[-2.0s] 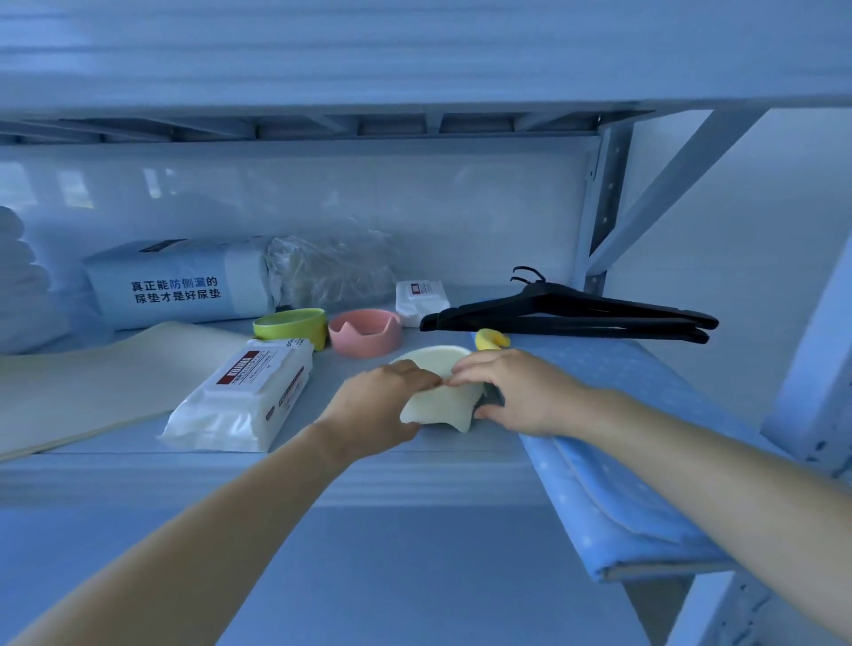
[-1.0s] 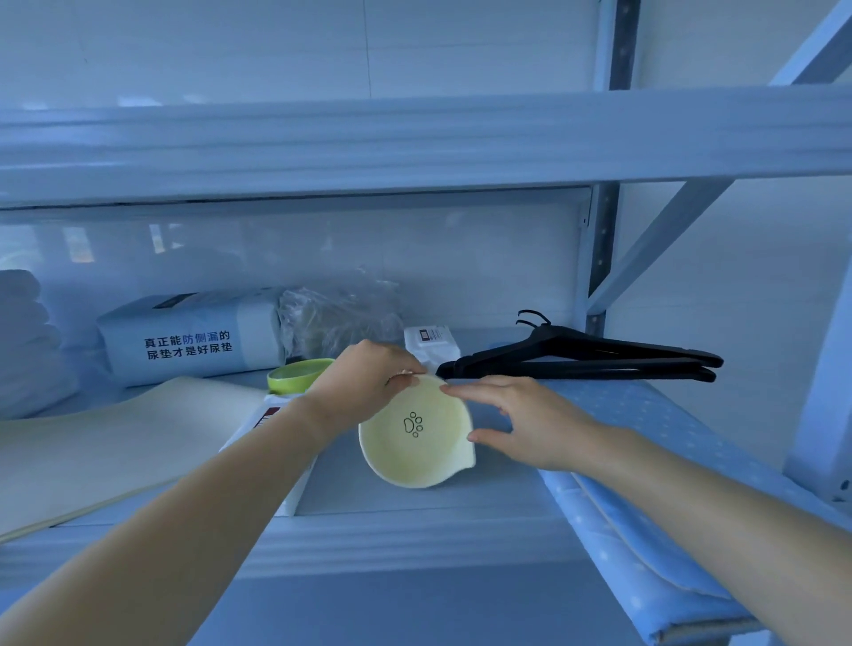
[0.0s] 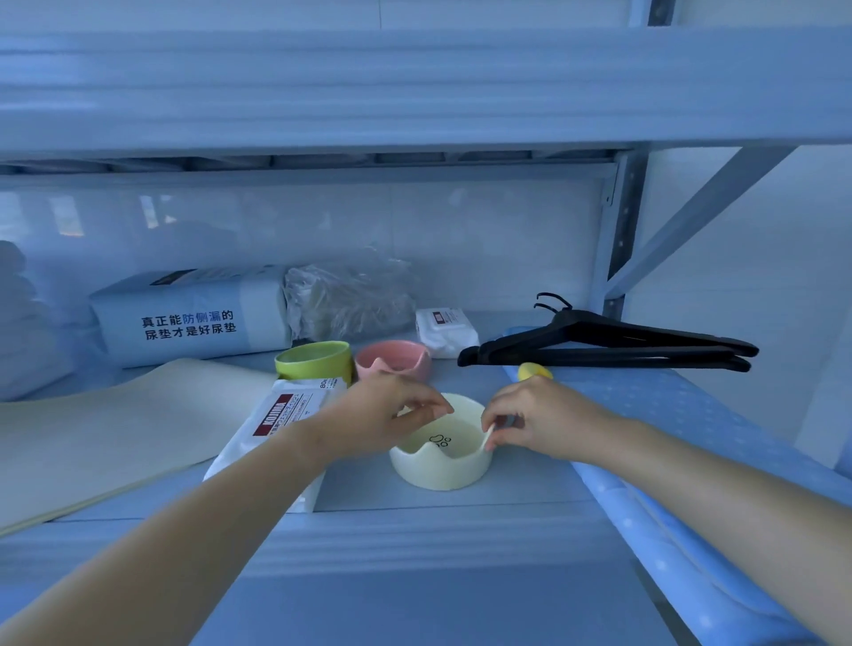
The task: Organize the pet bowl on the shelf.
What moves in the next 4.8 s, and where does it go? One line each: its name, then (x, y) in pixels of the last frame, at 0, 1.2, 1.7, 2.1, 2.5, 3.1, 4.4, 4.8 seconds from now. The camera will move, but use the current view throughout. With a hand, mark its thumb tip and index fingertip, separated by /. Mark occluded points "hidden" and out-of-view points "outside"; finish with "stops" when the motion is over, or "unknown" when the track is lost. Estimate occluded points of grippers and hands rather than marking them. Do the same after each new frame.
lime green pet bowl: (314, 362) (314, 362) (314, 362) (307, 358) (312, 361) (314, 353) (308, 340) (305, 343)
left hand: (443, 411)/(452, 414) (377, 377)/(389, 380) (306, 344)/(314, 344) (293, 366)/(301, 353) (303, 369)/(311, 361) (300, 377)/(311, 344) (306, 335)/(304, 301) (304, 341)/(302, 304)
right hand: (483, 444)/(484, 435) (429, 388)/(423, 377) (356, 358)/(349, 353) (331, 355)/(327, 342) (329, 368)/(327, 356) (325, 351)/(330, 348) (332, 318)/(328, 303) (301, 336)/(312, 330)

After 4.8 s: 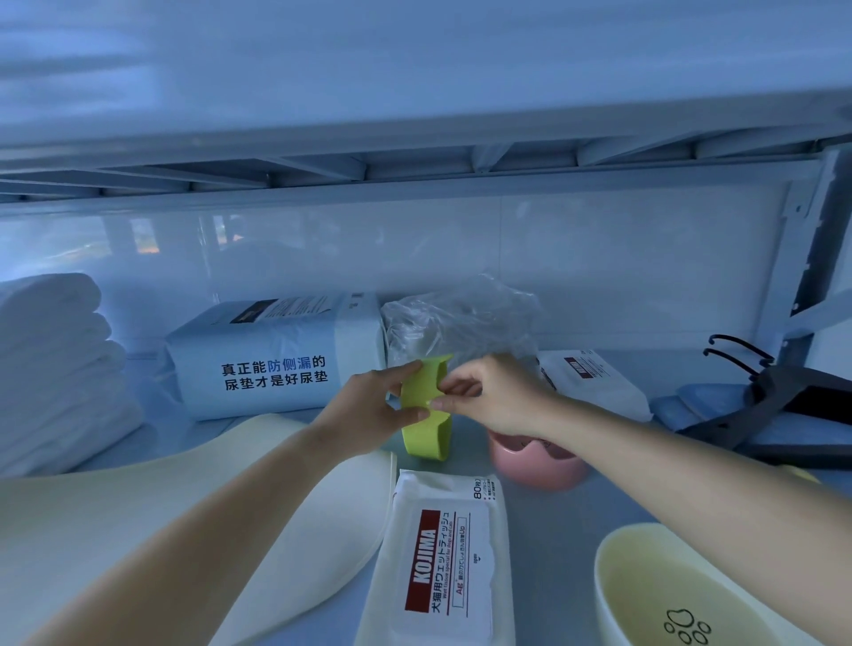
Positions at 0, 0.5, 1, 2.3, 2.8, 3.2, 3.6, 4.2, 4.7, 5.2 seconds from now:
lime green pet bowl: (426, 409) (434, 404) (435, 440) (452, 437) stops
clear plastic bag with contents: (461, 322) (461, 322) (461, 322) (461, 322) (461, 322) (456, 334) (455, 339) (447, 341) (441, 342) (453, 351)
left hand: (428, 409)/(421, 356) (412, 419)/(409, 346) (407, 447)/(422, 425) (419, 392)/(424, 385) (401, 357)/(407, 319) (392, 346)/(409, 314) (417, 351)/(440, 321) (409, 357)/(423, 319) (388, 358)/(403, 318) (421, 357)/(430, 318)
right hand: (429, 406)/(438, 393) (458, 401)/(444, 383) (457, 432)/(440, 425) (486, 381)/(483, 362) (425, 359)/(426, 311) (441, 350)/(436, 329) (471, 360)/(461, 328) (470, 338)/(459, 330) (438, 341)/(440, 330) (479, 350)/(481, 341)

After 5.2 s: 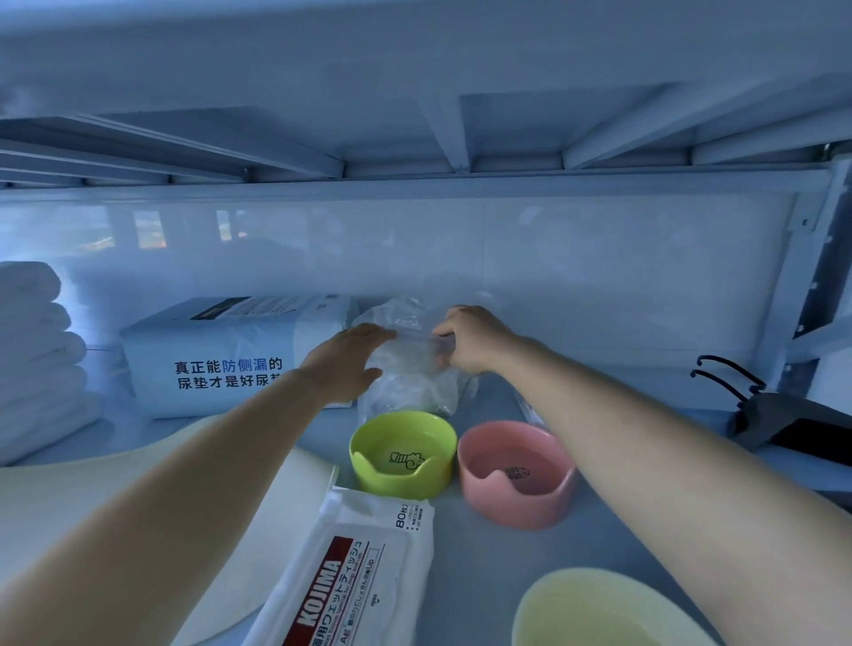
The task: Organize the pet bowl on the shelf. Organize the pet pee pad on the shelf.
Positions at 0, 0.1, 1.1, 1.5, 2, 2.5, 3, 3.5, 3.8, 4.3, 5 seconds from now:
blue honeycare pee pad pack: (234, 354) (234, 354) (234, 354) (234, 354) (234, 354) (245, 355) (260, 357) (239, 356) (214, 350) (183, 340) (173, 364)
left hand: (379, 365)/(393, 323) (388, 366)/(404, 325) (377, 388)/(394, 329) (265, 408)/(286, 373) (153, 392)/(177, 369) (111, 367)/(121, 327) (128, 368)/(133, 352) (121, 355)/(107, 354) (120, 333)/(97, 335) (62, 323)/(71, 320) (104, 398)/(103, 402)
right hand: (440, 360)/(445, 350) (449, 359)/(450, 345) (458, 366)/(455, 330) (376, 378)/(368, 341) (248, 380)/(248, 355) (194, 371)/(192, 332) (220, 393)/(204, 324) (234, 382)/(213, 313) (174, 409)/(146, 314) (141, 392)/(112, 302) (188, 426)/(143, 343)

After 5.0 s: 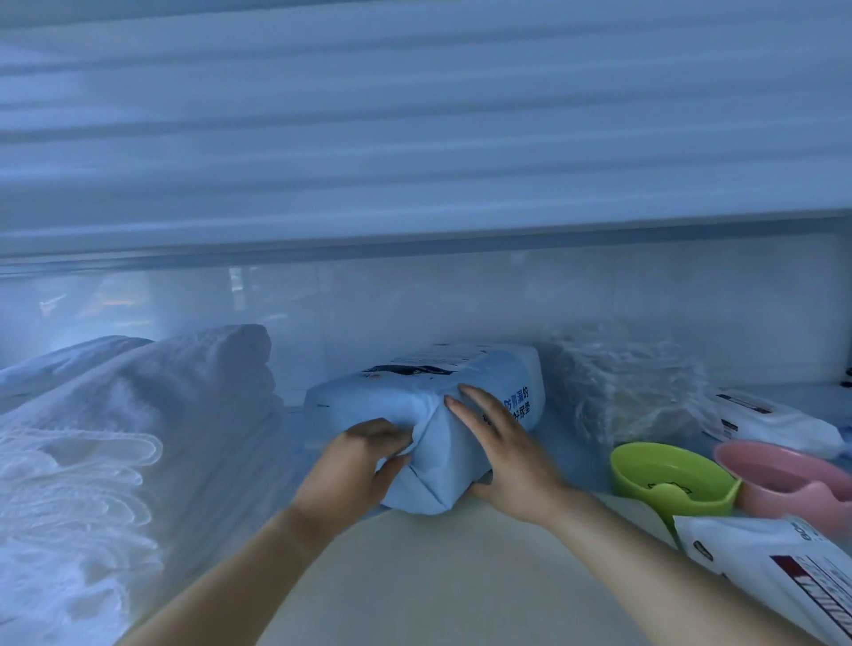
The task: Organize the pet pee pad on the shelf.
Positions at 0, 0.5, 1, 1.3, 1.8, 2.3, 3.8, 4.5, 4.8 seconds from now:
blue honeycare pee pad pack: (429, 416) (428, 420) (437, 393) (436, 389) (437, 359) (457, 350) (470, 342) stops
left hand: (405, 454)/(399, 460) (422, 505)/(422, 447) (446, 404)/(446, 388) (451, 449)/(444, 386) (378, 424)/(415, 383) (420, 399)/(416, 348) (450, 439)/(454, 392) (450, 468)/(445, 439) (442, 498)/(434, 479)
right hand: (464, 477)/(450, 394) (442, 509)/(456, 409) (454, 487)/(460, 383) (490, 437)/(488, 362) (492, 414)/(506, 351) (518, 373)/(533, 325) (515, 407)/(511, 349) (509, 448)/(507, 405) (503, 481)/(524, 495)

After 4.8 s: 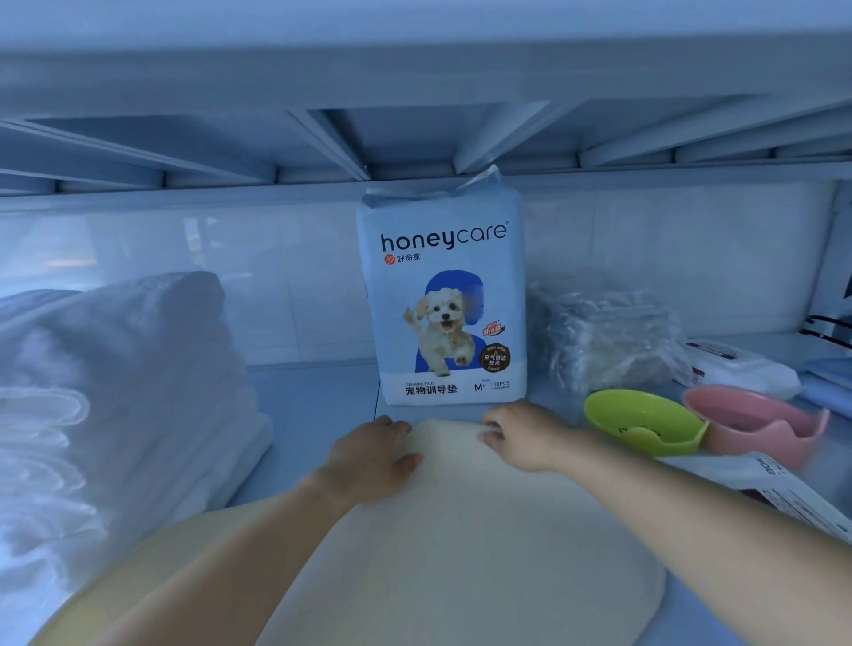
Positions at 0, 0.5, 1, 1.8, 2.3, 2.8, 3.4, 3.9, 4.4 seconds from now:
cream silicone pet mat: (419, 553) (371, 596) (350, 639) (347, 639) outside outside (388, 645) (385, 641) outside
left hand: (416, 450)/(408, 431) (390, 523)/(375, 500) (393, 586)/(368, 516) (393, 598)/(383, 519) (387, 598)/(385, 528) (346, 520)/(350, 485) (323, 498)/(297, 491) (329, 490)/(306, 482) (228, 489)/(249, 454)
right hand: (479, 431)/(500, 444) (477, 455)/(477, 413) (444, 554)/(437, 498) (448, 575)/(458, 511) (448, 593)/(467, 527) (427, 510)/(425, 474) (390, 475)/(406, 463) (392, 462)/(404, 461) (261, 474)/(263, 453)

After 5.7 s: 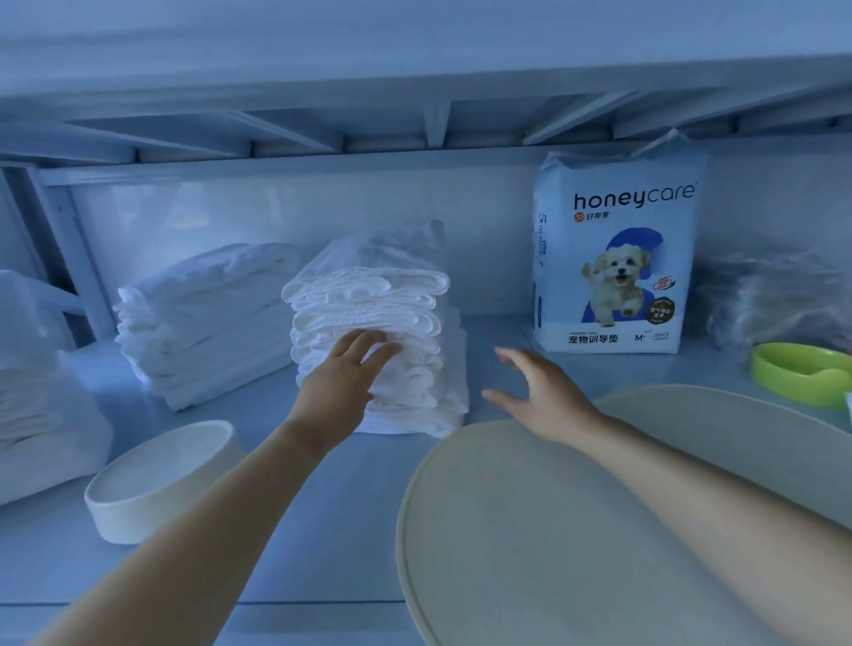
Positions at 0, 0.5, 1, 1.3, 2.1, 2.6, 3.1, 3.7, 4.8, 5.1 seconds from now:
cream silicone pet mat: (626, 533) (630, 539) (635, 531) (642, 530) (637, 524) (606, 529) (581, 517) (603, 513) (630, 528) (627, 530)
left hand: (365, 391)/(396, 343) (510, 405)/(522, 385) (540, 415)/(507, 410) (541, 415)/(510, 410) (557, 412)/(524, 413) (541, 413)/(513, 410) (530, 399)/(520, 391) (564, 386)/(552, 384) (550, 409)/(550, 399) (555, 409)/(548, 399)
right hand: (484, 390)/(496, 346) (600, 402)/(594, 394) (608, 394)/(608, 389) (617, 394)/(620, 390) (630, 391)/(631, 381) (639, 370)/(666, 377) (646, 389)/(648, 379) (674, 373)/(681, 369) (677, 386)/(674, 387) (674, 393)/(669, 397)

